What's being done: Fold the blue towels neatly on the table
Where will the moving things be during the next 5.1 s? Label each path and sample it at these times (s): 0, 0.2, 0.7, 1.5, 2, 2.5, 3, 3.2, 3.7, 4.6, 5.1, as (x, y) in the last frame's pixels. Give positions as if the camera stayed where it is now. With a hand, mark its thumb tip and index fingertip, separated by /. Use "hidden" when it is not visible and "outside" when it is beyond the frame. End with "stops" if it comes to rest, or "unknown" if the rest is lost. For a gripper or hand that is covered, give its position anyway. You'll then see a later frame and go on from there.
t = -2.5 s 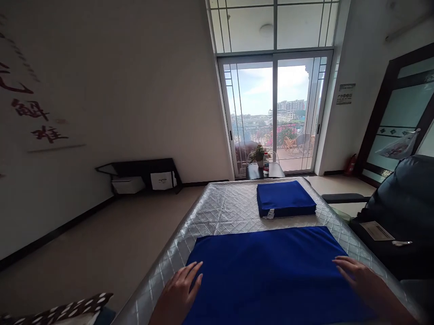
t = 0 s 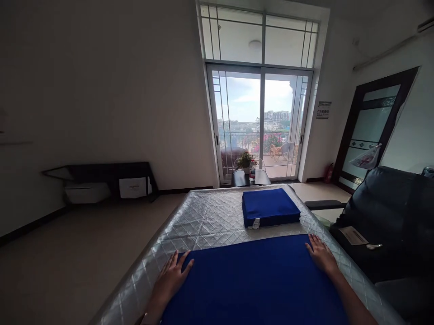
right hand: (307, 246)/(310, 236) (308, 246)/(310, 236) (222, 265)/(223, 249) unknown

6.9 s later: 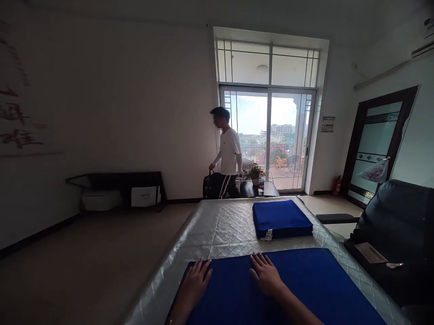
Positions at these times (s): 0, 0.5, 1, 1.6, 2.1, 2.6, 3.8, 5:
left hand: (210, 272)/(210, 261) (208, 273)/(209, 260) (210, 272)/(210, 260) (210, 273)/(209, 261) (209, 273)/(209, 260) (209, 273)/(209, 261) (202, 272)/(201, 262) (202, 272)/(202, 262)
right hand: (250, 270)/(250, 257) (310, 263)/(311, 251) (303, 256)/(305, 247) (228, 281)/(229, 265) (303, 262)/(303, 252) (310, 258)/(307, 250) (323, 262)/(323, 251) (312, 260)/(307, 248)

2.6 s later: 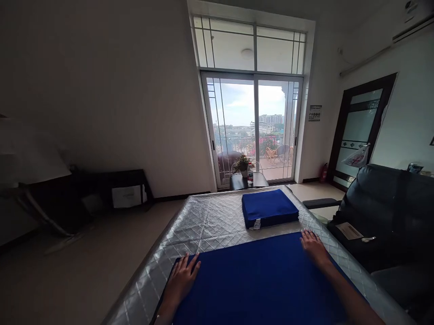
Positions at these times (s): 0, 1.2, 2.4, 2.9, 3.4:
left hand: (197, 266)/(198, 254) (190, 266)/(189, 256) stops
right hand: (294, 242)/(293, 234) (307, 244)/(307, 234) (296, 243)/(293, 233) (221, 273)/(221, 257) (295, 245)/(294, 235)

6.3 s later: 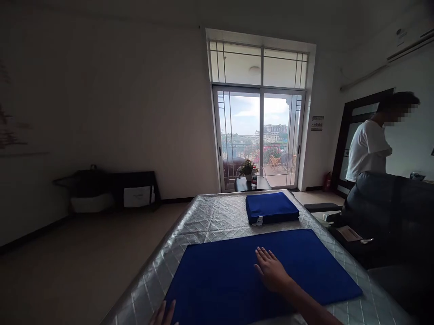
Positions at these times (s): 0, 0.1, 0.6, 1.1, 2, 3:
right hand: (254, 265)/(254, 252) (232, 263)/(234, 248) (284, 241)/(286, 233) (306, 241)/(308, 232) (306, 240)/(308, 232) (275, 244)/(274, 235)

